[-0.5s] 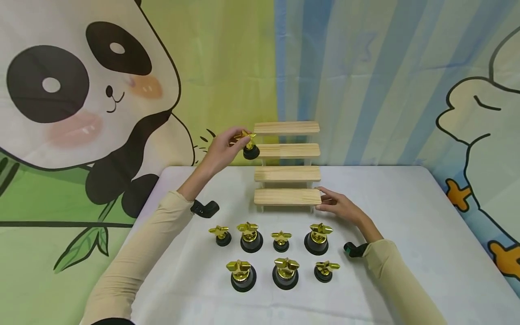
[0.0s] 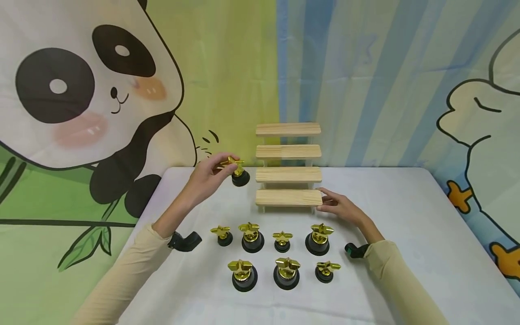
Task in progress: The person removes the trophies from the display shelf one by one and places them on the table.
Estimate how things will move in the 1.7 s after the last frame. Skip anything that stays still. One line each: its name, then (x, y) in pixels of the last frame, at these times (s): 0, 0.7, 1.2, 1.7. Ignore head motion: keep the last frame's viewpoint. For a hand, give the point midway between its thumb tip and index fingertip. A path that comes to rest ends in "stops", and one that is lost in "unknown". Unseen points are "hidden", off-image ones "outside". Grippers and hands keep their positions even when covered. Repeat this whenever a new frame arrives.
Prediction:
small gold star trophy with black base: (240, 173) (215, 229) (211, 248) (214, 263)
left hand: (236, 164) (213, 223) (208, 243) (213, 259)

